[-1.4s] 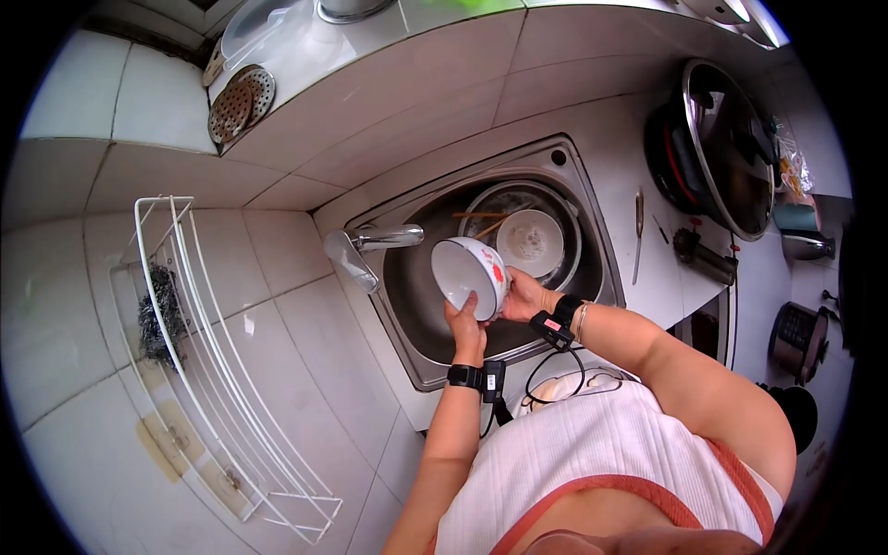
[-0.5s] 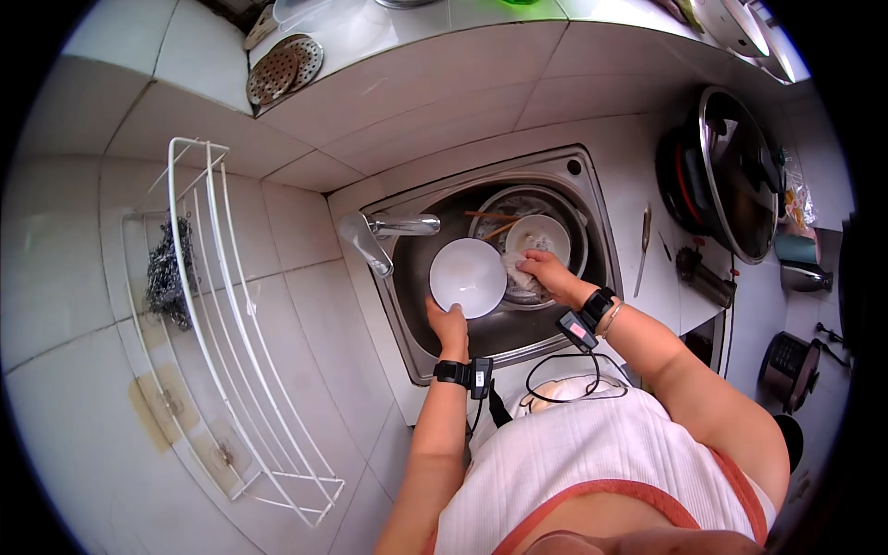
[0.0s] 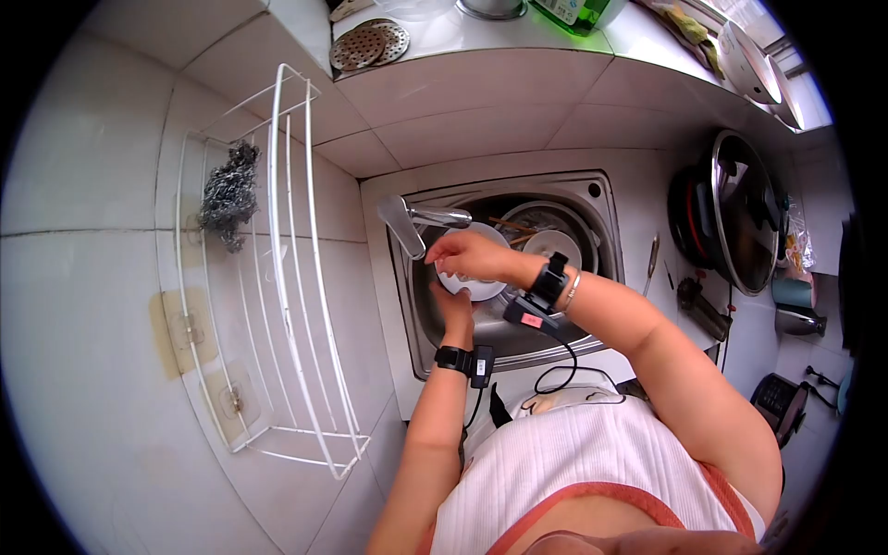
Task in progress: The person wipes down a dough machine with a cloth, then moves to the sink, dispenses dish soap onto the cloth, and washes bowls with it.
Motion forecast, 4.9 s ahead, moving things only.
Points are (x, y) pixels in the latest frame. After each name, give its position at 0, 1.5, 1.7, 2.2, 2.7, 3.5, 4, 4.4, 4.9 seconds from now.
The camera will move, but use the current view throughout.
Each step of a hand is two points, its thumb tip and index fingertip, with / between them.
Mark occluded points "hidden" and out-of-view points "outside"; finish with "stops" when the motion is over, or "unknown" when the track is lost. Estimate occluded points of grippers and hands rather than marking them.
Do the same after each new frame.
white bowl with red flowers: (472, 266) (481, 247) (485, 249) (482, 247) (487, 255) (475, 262) (483, 259) (489, 265) (492, 258)
grayish dishcloth: hidden (483, 239) (482, 241) (478, 252) (485, 246) (455, 258) (480, 271) (483, 267) (487, 267)
left hand: (469, 291)/(447, 275) (468, 271)/(451, 256) (471, 272)/(453, 257) (473, 274)/(455, 262) (476, 280)/(458, 266) (465, 284)/(449, 269) (473, 291)/(457, 276) stops
right hand: (442, 267)/(434, 262) (486, 228)/(491, 229) (482, 233)/(487, 229) (483, 251)/(477, 241) (485, 238)/(486, 235) (460, 255)/(440, 236) (486, 286)/(479, 275) (497, 256)/(492, 259) (495, 269)/(485, 258)

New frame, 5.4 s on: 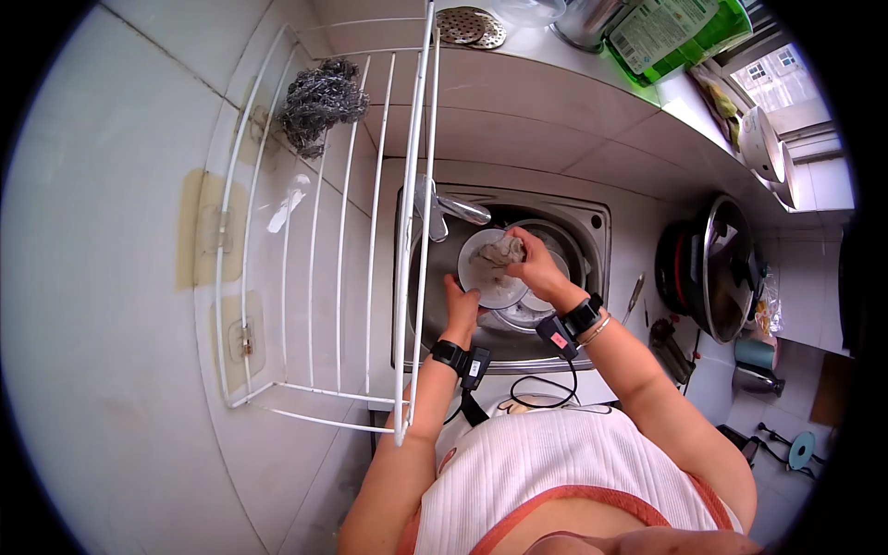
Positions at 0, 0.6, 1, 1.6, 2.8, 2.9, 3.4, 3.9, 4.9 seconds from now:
white bowl with red flowers: (494, 269) (492, 265) (495, 270) (491, 272) (472, 266) (477, 269) (489, 272) (489, 246) (493, 247)
grayish dishcloth: (499, 254) (496, 270) (493, 269) (495, 269) (523, 276) (526, 277) (491, 267) (486, 260) (479, 248)
left hand: (477, 292)/(464, 274) (479, 292)/(465, 273) (479, 296)/(466, 277) (474, 297)/(461, 277) (451, 292)/(451, 262) (451, 293)/(454, 265) (477, 303)/(462, 273) (477, 276)/(458, 246) (476, 273)/(463, 250)
right hand: (503, 271)/(497, 242) (501, 266)/(502, 257) (500, 273)/(497, 259) (504, 256)/(503, 254) (528, 263)/(526, 265) (532, 264)/(530, 265) (508, 258)/(503, 253) (460, 248)/(444, 225) (484, 255)/(488, 239)

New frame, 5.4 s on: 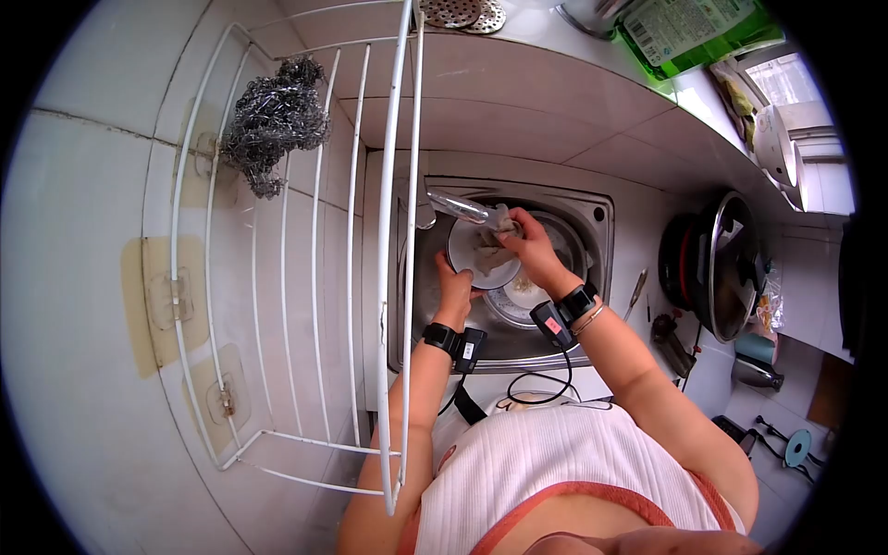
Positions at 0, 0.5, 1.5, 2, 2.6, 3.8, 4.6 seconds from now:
grayish dishcloth: (494, 240) (481, 246) (483, 251) (480, 251) (481, 259) (496, 262) (493, 242)
left hand: (471, 274)/(456, 248) (477, 275)/(463, 247) (475, 278)/(461, 252) (474, 277)/(461, 252) (476, 280)/(463, 254) (482, 289)/(490, 277) (470, 274)/(454, 249)
right hand: (501, 238)/(498, 222) (482, 268)/(476, 247) (490, 242)/(485, 230) (493, 256)/(480, 239) (485, 276)/(475, 254) (507, 247)/(498, 240) (504, 242)/(497, 228)

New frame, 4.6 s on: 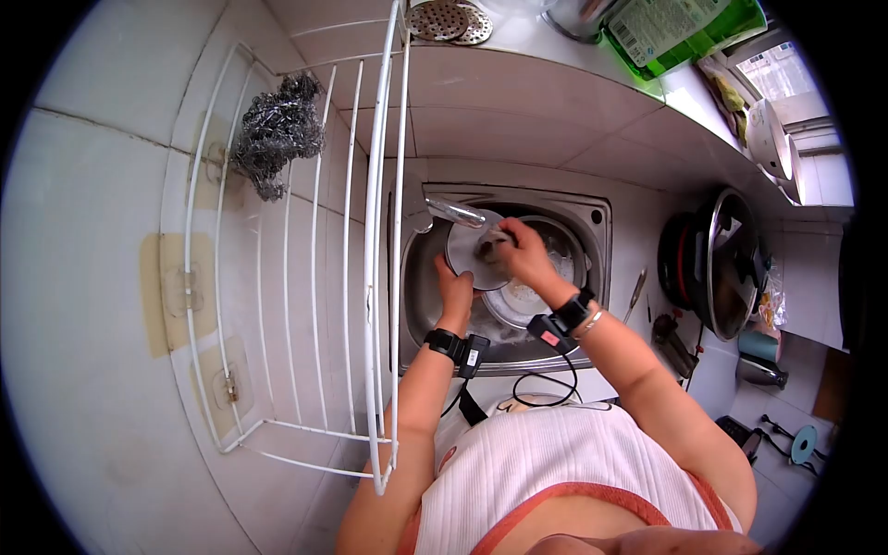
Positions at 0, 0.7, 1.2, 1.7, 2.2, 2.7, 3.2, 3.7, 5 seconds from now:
white bowl with red flowers: (481, 250) (488, 256) (488, 254) (489, 259) (490, 266) (495, 260) (488, 261) (493, 259) (495, 280)
grayish dishcloth: (491, 246) (487, 248) (482, 247) (485, 259) (492, 257) (489, 265) (512, 256) (516, 249) (505, 278)
left hand: (470, 277)/(454, 254) (472, 277)/(459, 252) (473, 278)/(459, 255) (475, 282)/(462, 259) (473, 286)/(462, 261) (477, 287)/(466, 263) (479, 285)/(478, 265) (487, 282)/(490, 270) (474, 295)/(465, 266)
right hand: (501, 246)/(495, 232) (499, 239)/(489, 231) (490, 244)/(483, 232) (491, 264)/(485, 250) (494, 270)/(502, 261) (489, 275)/(485, 263) (525, 261)/(521, 260) (531, 239)/(541, 236) (506, 276)/(499, 266)

